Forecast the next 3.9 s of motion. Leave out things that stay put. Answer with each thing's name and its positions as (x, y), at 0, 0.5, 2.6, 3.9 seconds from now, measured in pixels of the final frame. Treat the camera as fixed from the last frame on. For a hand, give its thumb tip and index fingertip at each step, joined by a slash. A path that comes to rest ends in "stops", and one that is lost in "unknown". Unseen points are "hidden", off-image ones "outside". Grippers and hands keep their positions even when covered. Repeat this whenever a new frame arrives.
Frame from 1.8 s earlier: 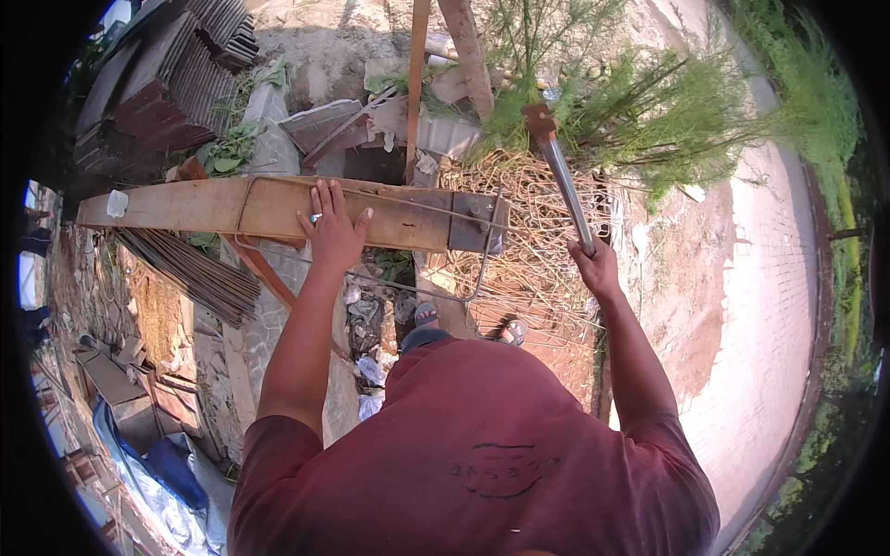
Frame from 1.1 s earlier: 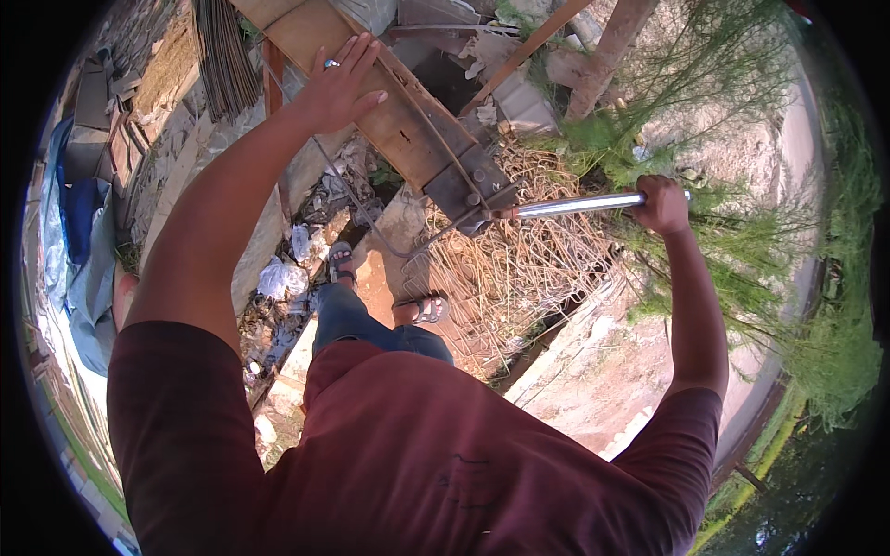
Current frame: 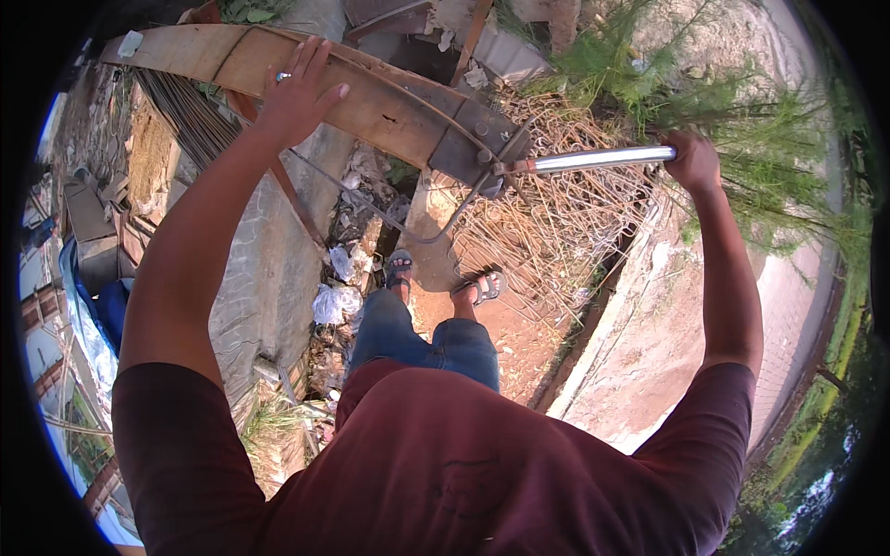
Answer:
chrome rebar bending lever: (598, 158) (533, 271) (565, 272) (571, 242)
rectangular bent rebar stirrup: (389, 146) (362, 116) (363, 226) (367, 204)
left hand: (342, 87)/(326, 43) (354, 87)/(338, 45) (349, 162)/(340, 172) (338, 157)/(331, 173)
right hand: (671, 149)/(673, 150) (546, 349)/(558, 359) (607, 329)/(604, 347) (609, 303)/(602, 318)

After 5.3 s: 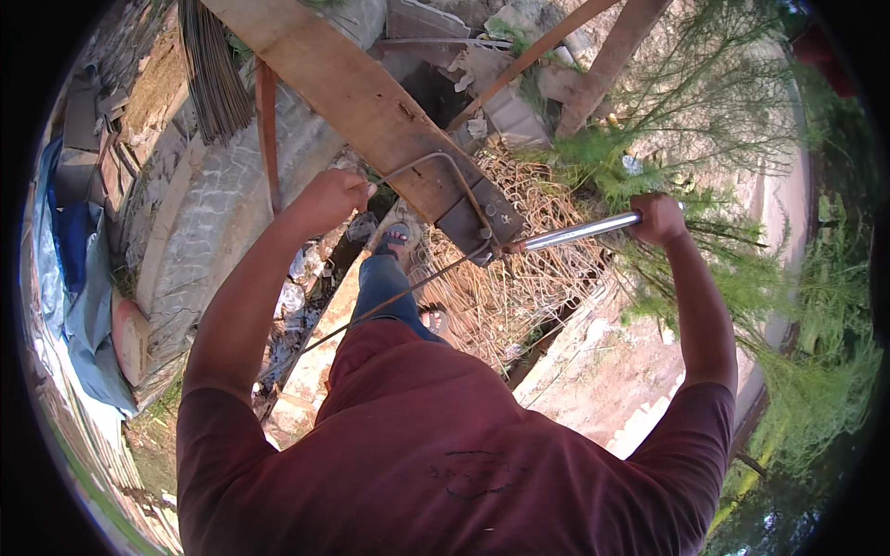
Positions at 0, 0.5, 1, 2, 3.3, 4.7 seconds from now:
chrome rebar bending lever: (581, 231) (578, 237) (574, 228) (536, 305) (430, 477) (298, 35)
rectangular bent rebar stirrup: (369, 257) (372, 250) (353, 244) (347, 236) (530, 332) hidden
left hand: (368, 189)/(356, 207) (368, 190)/(354, 208) (368, 175)/(354, 197) (389, 162)/(372, 183) (558, 336)/(570, 315) (247, 206)/(250, 207)
right hand: (634, 215)/(641, 215) (635, 223)/(636, 222) (628, 238)/(629, 234) (538, 356)/(550, 366) (416, 490)/(416, 492) (324, 73)/(341, 46)

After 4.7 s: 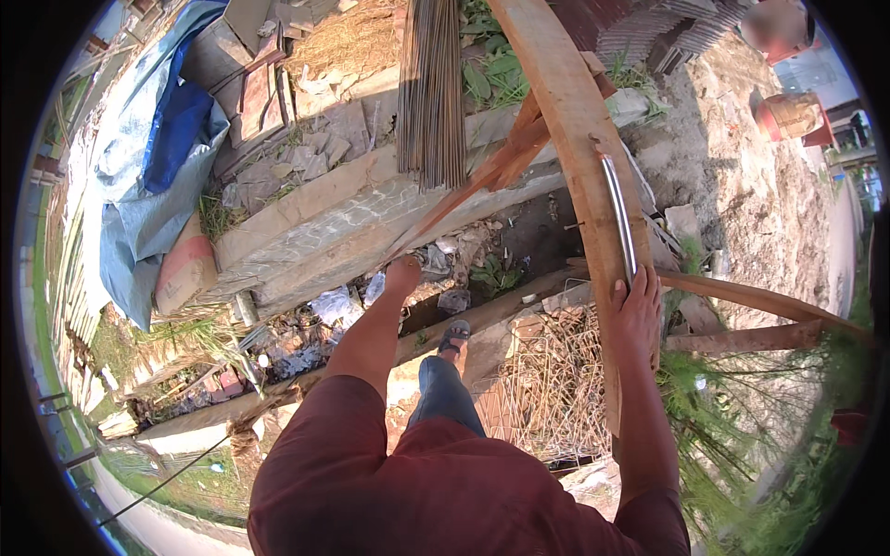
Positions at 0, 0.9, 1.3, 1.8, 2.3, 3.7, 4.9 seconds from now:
chrome rebar bending lever: (619, 215) (643, 227) (636, 232) (628, 227) (625, 219) (611, 495) (652, 478)
long thin steel rebar rod: hidden hidden (408, 88) (419, 151) (412, 163) (531, 437) (553, 356)
left hand: (417, 265)/(414, 264) (414, 171)/(405, 175) (415, 166)/(409, 169) (419, 274)/(412, 274) (410, 261)/(414, 270) (478, 471)/(474, 457) (444, 376)/(432, 354)
right hand: (623, 284)/(645, 268) (631, 295)/(653, 282) (629, 297)/(651, 283) (625, 297)/(649, 283) (628, 285)/(644, 276) (577, 517)/(583, 519) (623, 499)/(628, 502)

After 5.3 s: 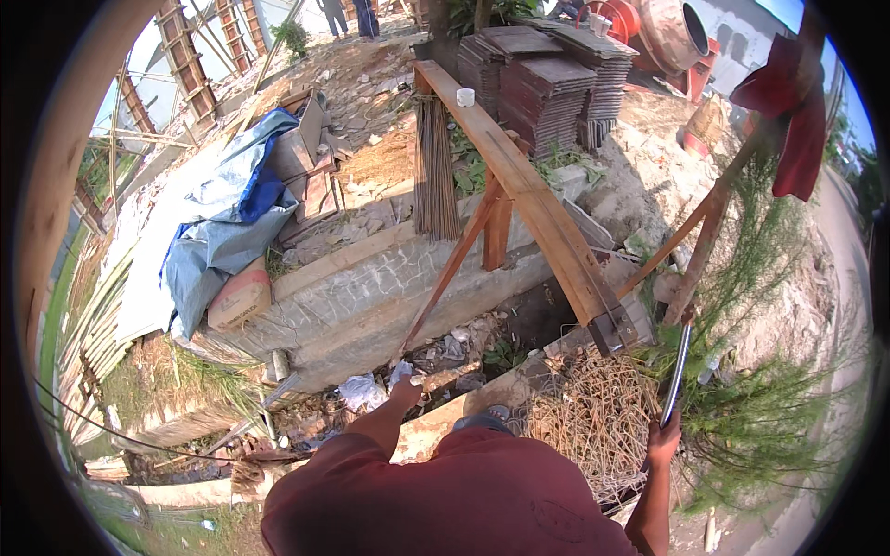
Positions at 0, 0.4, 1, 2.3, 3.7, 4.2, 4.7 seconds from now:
chrome rebar bending lever: (676, 382) (661, 405) (679, 376) (673, 456) (663, 390) (660, 361) (662, 366)
long thin steel rebar rod: (521, 361) (506, 387) (540, 333) (603, 329) (598, 359) (601, 356) (604, 353)
left hand: (417, 389)/(404, 374) (384, 437)/(369, 423) (450, 346)/(438, 331) (570, 262)/(557, 237) (566, 260)/(557, 235) unknown
right hand: (656, 418)/(664, 415) (635, 423)/(636, 429) (664, 398)/(666, 406) (652, 477)/(655, 487) (666, 402)/(675, 405) (669, 363)/(673, 357) (671, 365)/(668, 359)

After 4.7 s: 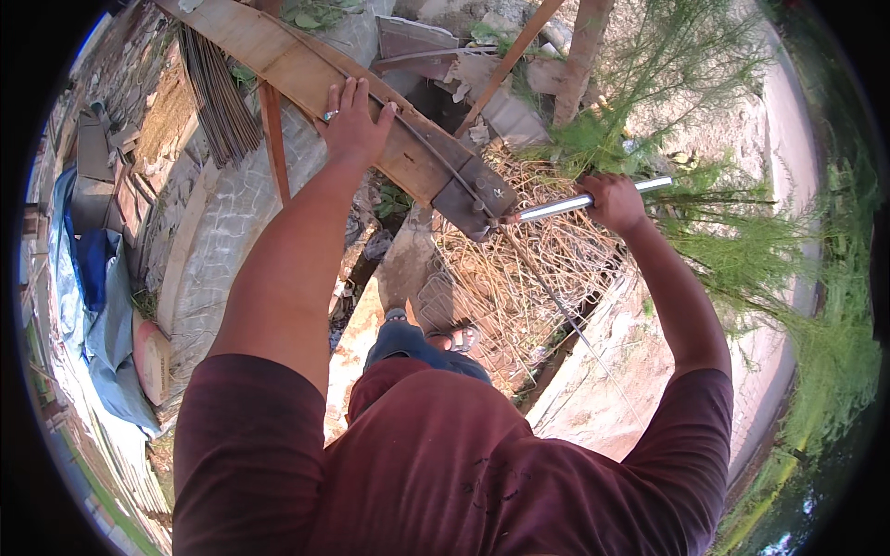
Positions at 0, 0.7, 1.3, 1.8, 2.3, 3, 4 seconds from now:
chrome rebar bending lever: (577, 203) (578, 189) (569, 179) (579, 201) (577, 232) (543, 284) (491, 315)
long thin steel rebar rod: (487, 211) (502, 214) (511, 233) (525, 274) (444, 388) (417, 258) (390, 240)
left hand: (389, 108)/(361, 81) (529, 272)/(536, 269) (524, 257)/(539, 271) (558, 344)/(556, 349) (439, 448)/(440, 447) (313, 426)/(311, 427) (250, 335)/(248, 338)
right hand: (590, 200)/(584, 193) (590, 198)/(586, 190) (593, 188)/(594, 181) (614, 218)/(618, 213) (602, 261)/(618, 256) (560, 322)/(572, 318) (499, 367)/(488, 388)

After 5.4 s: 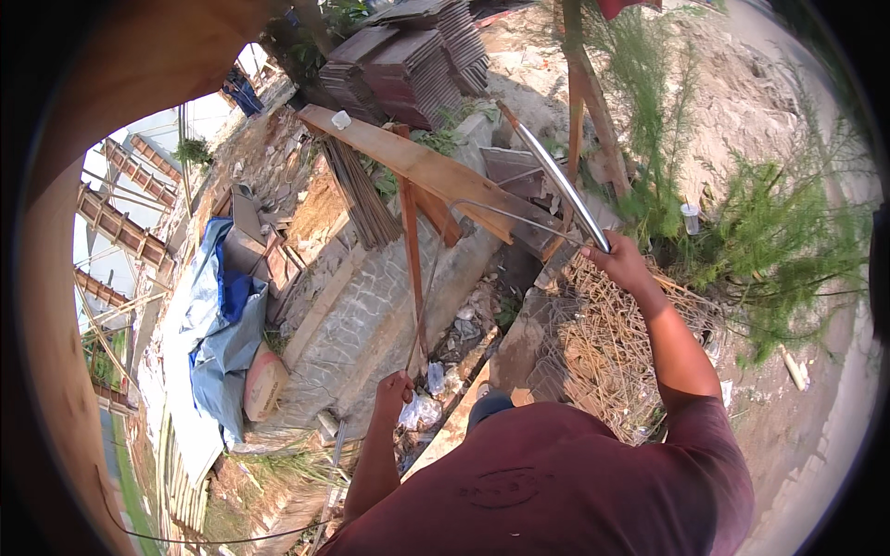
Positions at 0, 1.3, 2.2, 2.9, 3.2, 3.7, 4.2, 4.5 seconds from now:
chrome rebar bending lever: (559, 178) (614, 242) (610, 254) (592, 244) (589, 244) (585, 246) (637, 263) (639, 273)
long thin steel rebar rod: (456, 208) (531, 221) (531, 225) (516, 211) (519, 212) (517, 210) (522, 218) (521, 217)
left hand: (404, 370)/(411, 386) (464, 275)/(453, 295) (462, 275)/(452, 292) (454, 253)/(446, 269) stops
right hand: (587, 251)/(603, 255) (600, 291)/(615, 305) (596, 292)/(612, 308) (581, 275)/(594, 290) (581, 278)/(592, 294) (577, 274)/(588, 291) (665, 293)/(674, 295) (677, 263)/(684, 262)

